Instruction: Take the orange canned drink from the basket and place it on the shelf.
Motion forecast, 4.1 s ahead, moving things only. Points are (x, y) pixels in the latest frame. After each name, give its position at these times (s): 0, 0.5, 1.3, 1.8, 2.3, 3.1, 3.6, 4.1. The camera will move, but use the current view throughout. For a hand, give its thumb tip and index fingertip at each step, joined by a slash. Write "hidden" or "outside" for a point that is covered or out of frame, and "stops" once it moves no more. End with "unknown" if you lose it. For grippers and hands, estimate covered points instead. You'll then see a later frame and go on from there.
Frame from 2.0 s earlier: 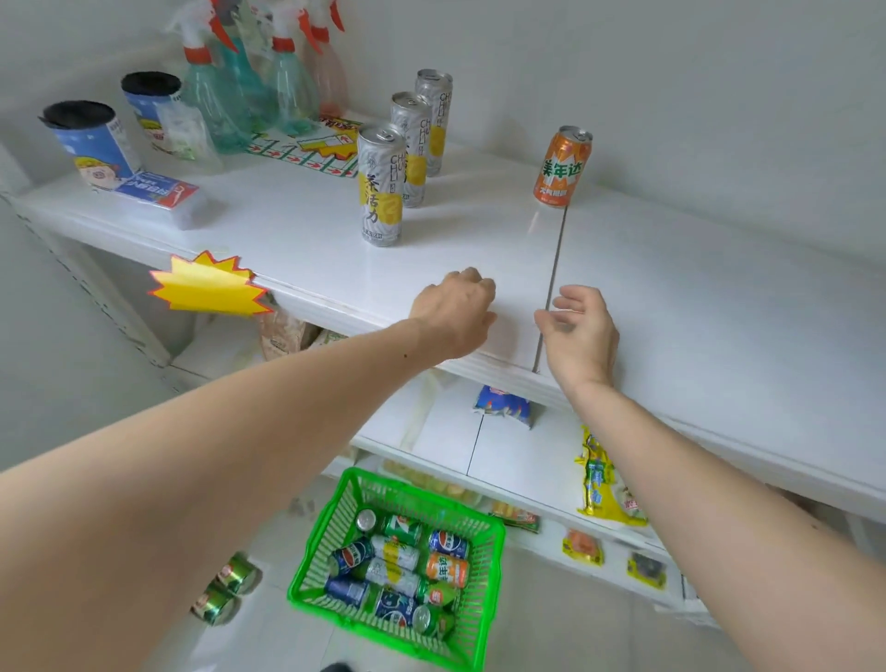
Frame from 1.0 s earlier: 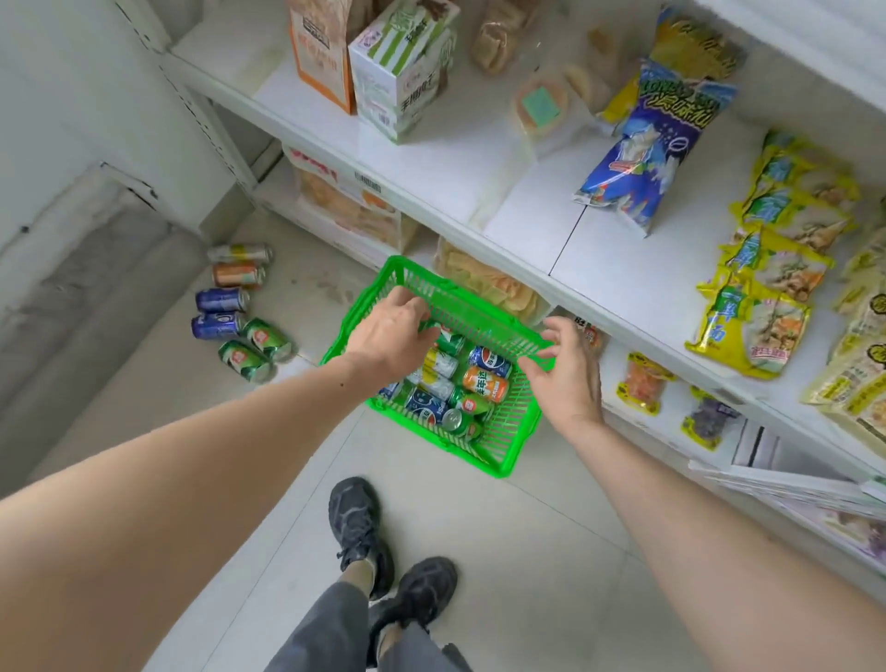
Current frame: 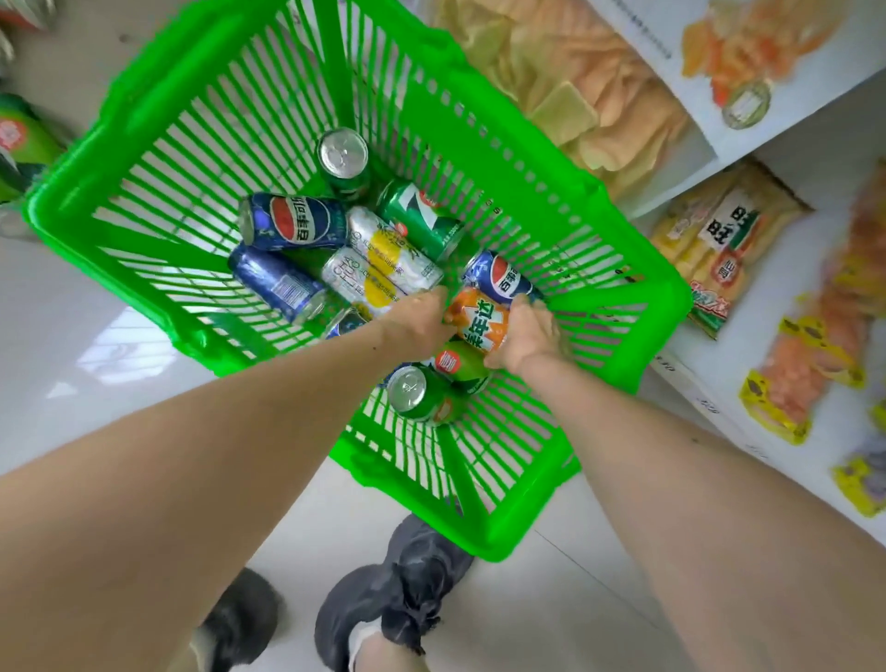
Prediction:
right hand: (486, 359)/(517, 309) (484, 365)/(514, 338) unknown

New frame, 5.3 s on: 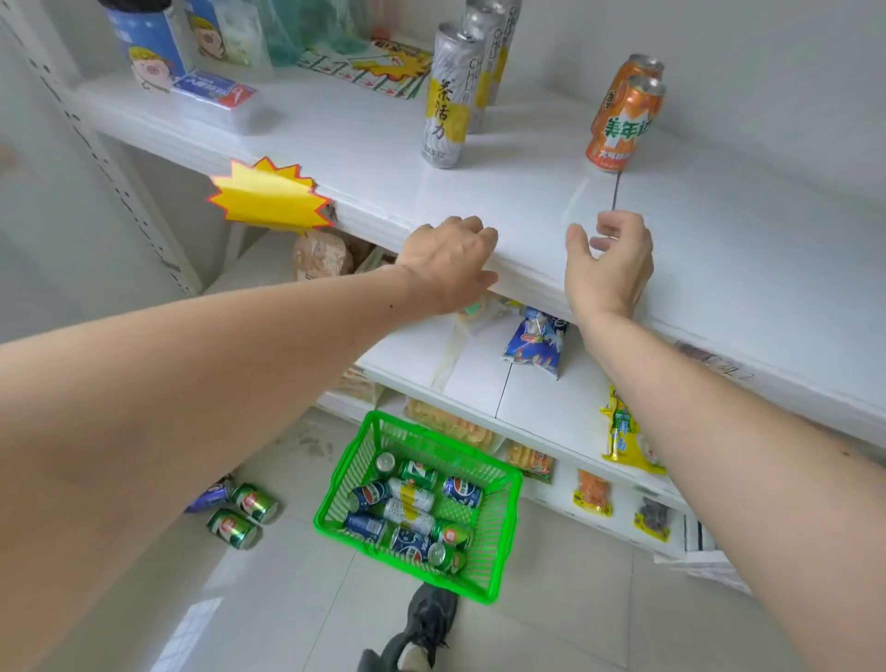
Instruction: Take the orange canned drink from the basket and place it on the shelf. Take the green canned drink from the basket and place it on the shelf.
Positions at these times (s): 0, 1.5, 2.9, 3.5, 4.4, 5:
green 7-Up can: (444, 557) (444, 557) (448, 447) (595, 410) (815, 212) (757, 131)
left hand: (497, 268)/(485, 242) (407, 525)/(398, 520) (452, 484)/(425, 446) (593, 466)/(554, 376) (791, 262)/(756, 190) (701, 205)/(676, 169)
right hand: (577, 231)/(598, 221) (446, 563)/(440, 534) (439, 445)/(452, 440) (585, 375)/(600, 383) (804, 176)/(805, 184) (743, 111)/(768, 108)

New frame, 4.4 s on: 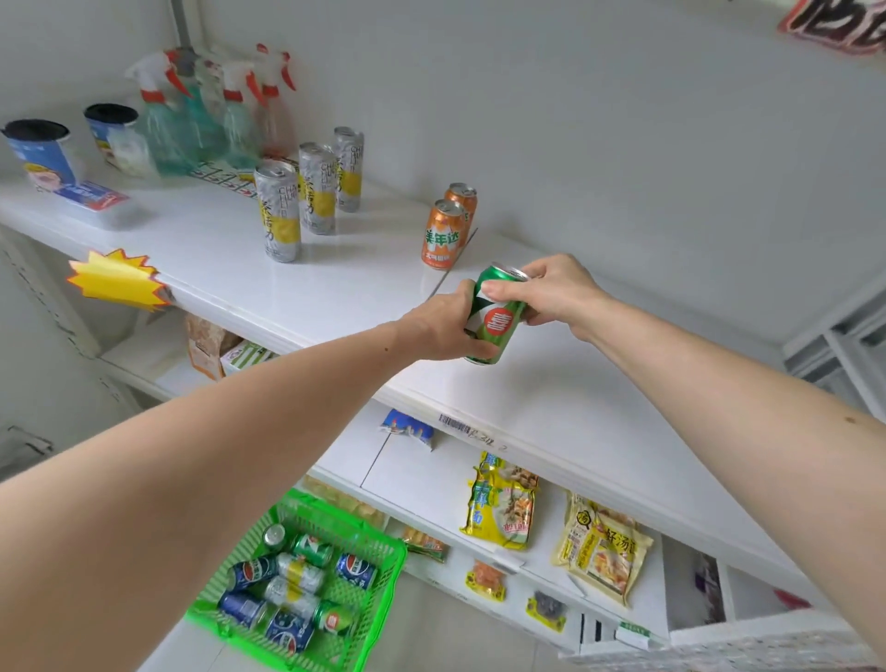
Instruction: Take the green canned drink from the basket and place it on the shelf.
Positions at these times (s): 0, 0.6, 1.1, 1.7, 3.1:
green 7-Up can: (494, 314) (524, 247) (517, 242) (515, 238) (487, 237)
left hand: (494, 351)/(480, 294) (481, 301)/(468, 272) (484, 307)/(468, 287) (485, 308)/(470, 287) (338, 358)/(343, 331)
right hand: (480, 288)/(505, 292) (513, 231)/(542, 229) (508, 228)/(534, 222) (507, 223)/(533, 220) (412, 332)/(421, 324)

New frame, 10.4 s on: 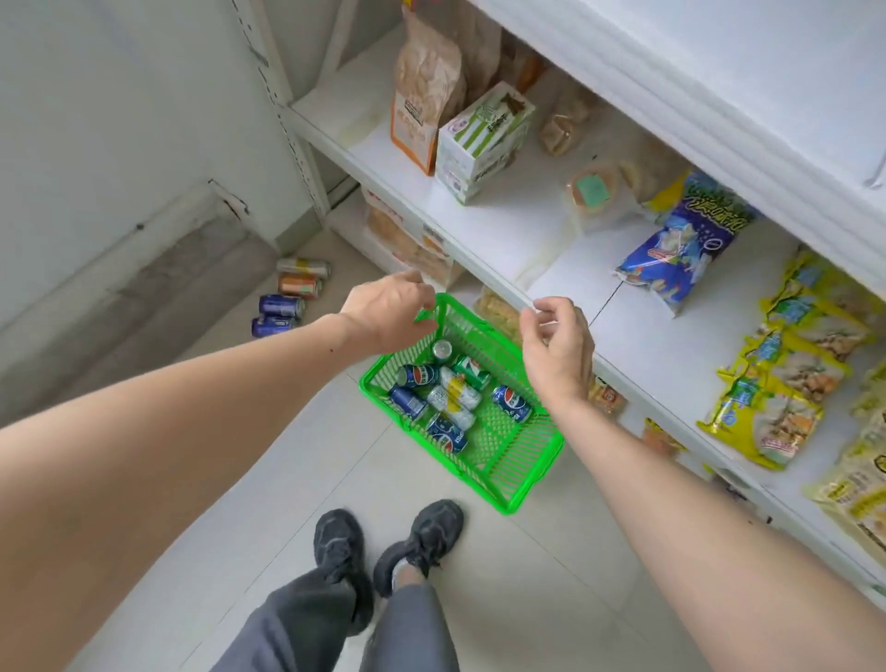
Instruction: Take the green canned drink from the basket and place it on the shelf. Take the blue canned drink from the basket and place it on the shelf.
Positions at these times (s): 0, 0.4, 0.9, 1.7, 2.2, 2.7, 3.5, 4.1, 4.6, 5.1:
blue Pepsi can: (418, 374) (418, 374) (412, 376) (437, 334) (463, 223) outside outside outside outside outside
left hand: (438, 318)/(431, 304) (398, 359)/(396, 339) (399, 353)/(405, 322) (420, 335)/(421, 292) (437, 265)/(462, 175) (611, 76)/outside outside outside outside outside
right hand: (527, 310)/(535, 308) (431, 368)/(436, 353) (411, 392)/(414, 362) (422, 342)/(438, 305) (444, 213)/(482, 168) outside outside outside outside outside

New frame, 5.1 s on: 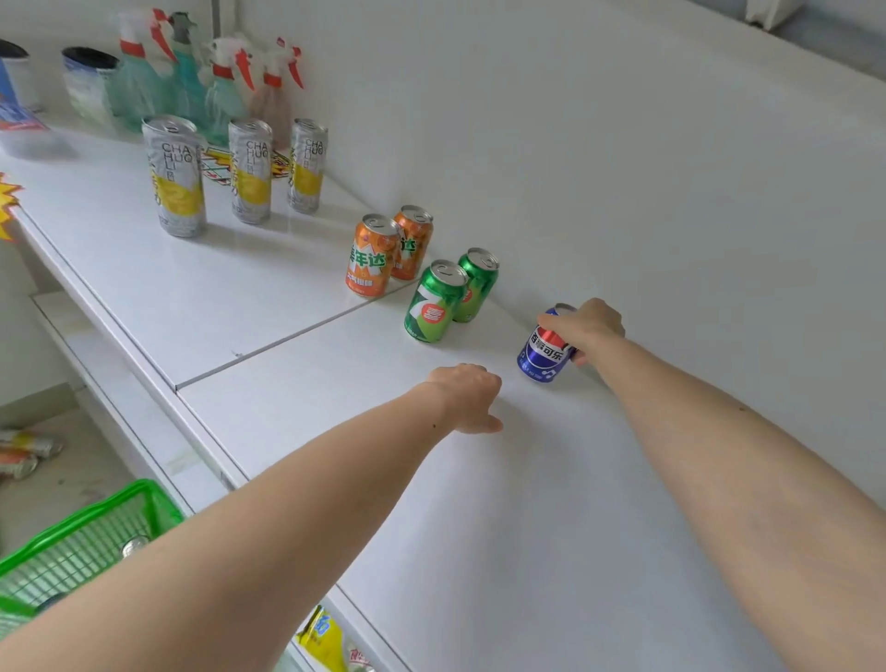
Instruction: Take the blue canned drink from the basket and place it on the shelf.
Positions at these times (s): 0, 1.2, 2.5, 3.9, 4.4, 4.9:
blue Pepsi can: (550, 344) (587, 365) (568, 367) hidden hidden hidden
left hand: (501, 418)/(486, 389) (518, 437)/(505, 404) (337, 418)/(346, 381) outside (40, 540)/(72, 496) (60, 544)/(88, 503)
right hand: (539, 320)/(564, 328) (572, 348)/(603, 346) (465, 334)/(503, 332) (69, 492)/(93, 484) (100, 544)/(133, 527) (119, 560)/(150, 533)

